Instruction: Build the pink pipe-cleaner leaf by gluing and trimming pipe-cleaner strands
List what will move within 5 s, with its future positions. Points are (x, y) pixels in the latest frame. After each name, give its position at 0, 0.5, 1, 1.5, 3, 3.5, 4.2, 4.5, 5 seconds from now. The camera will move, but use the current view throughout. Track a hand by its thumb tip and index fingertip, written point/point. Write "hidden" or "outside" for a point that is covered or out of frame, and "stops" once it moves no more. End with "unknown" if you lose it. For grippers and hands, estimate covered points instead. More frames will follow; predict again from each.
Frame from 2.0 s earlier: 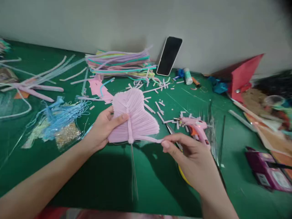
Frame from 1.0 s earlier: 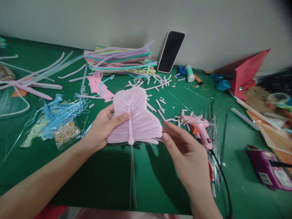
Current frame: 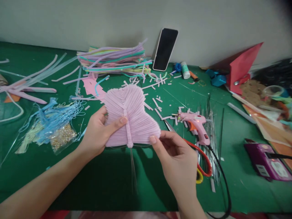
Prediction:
left hand: (128, 117)/(122, 106) (129, 119)/(123, 107) (129, 120)/(124, 107) (126, 115)/(124, 107) (121, 110)/(126, 108) (121, 109)/(127, 108) (121, 110)/(126, 109) (119, 109)/(125, 108) (122, 111)/(127, 110)
right hand: (151, 138)/(155, 136) (151, 140)/(151, 138) (151, 141)/(149, 142) (164, 137)/(162, 142) (159, 139)/(153, 142) (151, 142)/(150, 144) (151, 142)/(149, 145) (156, 140)/(153, 145) (152, 142)/(151, 147)

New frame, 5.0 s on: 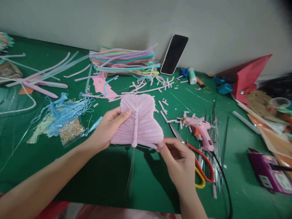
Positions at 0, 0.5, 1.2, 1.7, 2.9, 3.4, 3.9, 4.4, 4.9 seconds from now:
pink pipe-cleaner leaf with wire stem: (137, 122) (139, 125) (143, 130) (141, 130) (142, 129) (142, 128) (142, 127) (141, 126) (142, 122)
left hand: (132, 110)/(136, 110) (136, 113)/(140, 111) (140, 119)/(141, 122) (138, 117)/(142, 117) (143, 138)/(142, 120) (143, 137)/(143, 121) (143, 137)/(142, 121) (136, 114)/(142, 116) (143, 126)/(141, 116)
right hand: (159, 142)/(158, 147) (158, 142)/(158, 152) (174, 134)/(169, 138) (159, 140)/(155, 143) (157, 140)/(149, 136) (156, 139)/(149, 134) (151, 142)/(146, 140) (168, 129)/(157, 127) (150, 136)/(148, 137)

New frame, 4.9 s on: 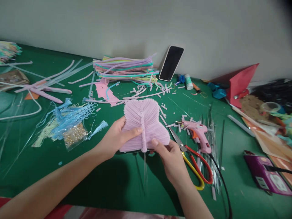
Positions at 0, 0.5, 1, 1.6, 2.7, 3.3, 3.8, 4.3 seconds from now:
pink pipe-cleaner leaf with wire stem: (143, 126) (146, 128) (147, 128) (140, 117) (138, 120) (138, 123) (146, 114) (141, 112)
left hand: (144, 129)/(142, 120) (147, 132)/(143, 124) (148, 133)/(143, 124) (126, 110)/(132, 113) (131, 114)/(133, 118) (131, 114)/(134, 118) (132, 119)/(138, 110) (137, 119)/(142, 111)
right hand: (151, 138)/(149, 140) (154, 136)/(151, 134) (154, 137)/(152, 134) (168, 132)/(160, 132) (160, 142)/(165, 131) (159, 148)/(157, 138) (159, 147)/(161, 137) (158, 145)/(158, 143)

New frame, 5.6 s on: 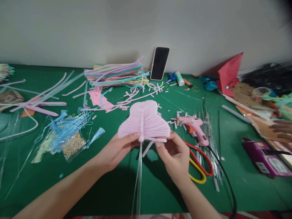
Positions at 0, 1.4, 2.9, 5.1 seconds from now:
pink pipe-cleaner leaf with wire stem: (143, 122) (138, 112) (133, 109) (131, 109)
pink hot glue gun: (192, 125) (192, 125) (217, 116) (187, 128)
left hand: (142, 132)/(148, 125) (135, 131)/(130, 114) (132, 128)/(127, 111) (127, 119)/(130, 110)
right hand: (157, 141)/(158, 142) (157, 144)/(155, 143) (193, 122)/(205, 132) (171, 132)/(172, 134)

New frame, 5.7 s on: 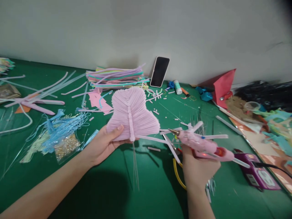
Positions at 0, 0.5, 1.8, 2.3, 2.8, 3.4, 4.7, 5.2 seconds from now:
pink pipe-cleaner leaf with wire stem: (131, 116) (131, 115) (131, 116) (131, 116) (131, 116) (133, 117) (137, 133) (142, 159)
pink hot glue gun: (200, 145) (192, 148) (191, 148) (191, 148) (184, 135) (181, 138) stops
left hand: (125, 125)/(131, 120) (124, 125)/(130, 117) (125, 125)/(129, 115) (125, 125)/(129, 115) (125, 125)/(130, 115) (126, 126)/(131, 119) (124, 133)/(135, 122) (119, 120)/(129, 129)
right hand: (183, 140)/(193, 141) (178, 144)/(187, 146) (179, 143)/(185, 146) (177, 144)/(186, 146) (173, 140)/(182, 147) (162, 144)/(161, 145) (175, 147)/(164, 129) (162, 142)/(158, 139)

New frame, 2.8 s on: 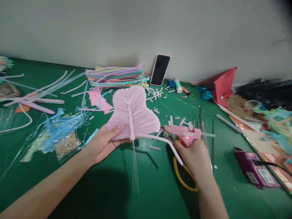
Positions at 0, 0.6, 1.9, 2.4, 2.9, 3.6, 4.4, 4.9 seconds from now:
pink pipe-cleaner leaf with wire stem: (131, 114) (133, 116) (137, 132) (143, 158) (133, 161) (134, 160) (134, 162) (134, 163)
left hand: (126, 124)/(130, 114) (126, 125)/(131, 118) (124, 132)/(135, 121) (119, 119)/(129, 128) (134, 141)/(137, 139) (136, 145)/(137, 144) (137, 147)/(139, 145) (137, 149)/(139, 147)
right hand: (173, 138)/(182, 146) (162, 142)/(162, 144) (176, 145)/(165, 128) (163, 141)/(159, 138) (148, 141)/(150, 133) (161, 134)/(151, 138) (152, 140)/(150, 142) (151, 139)/(148, 143)

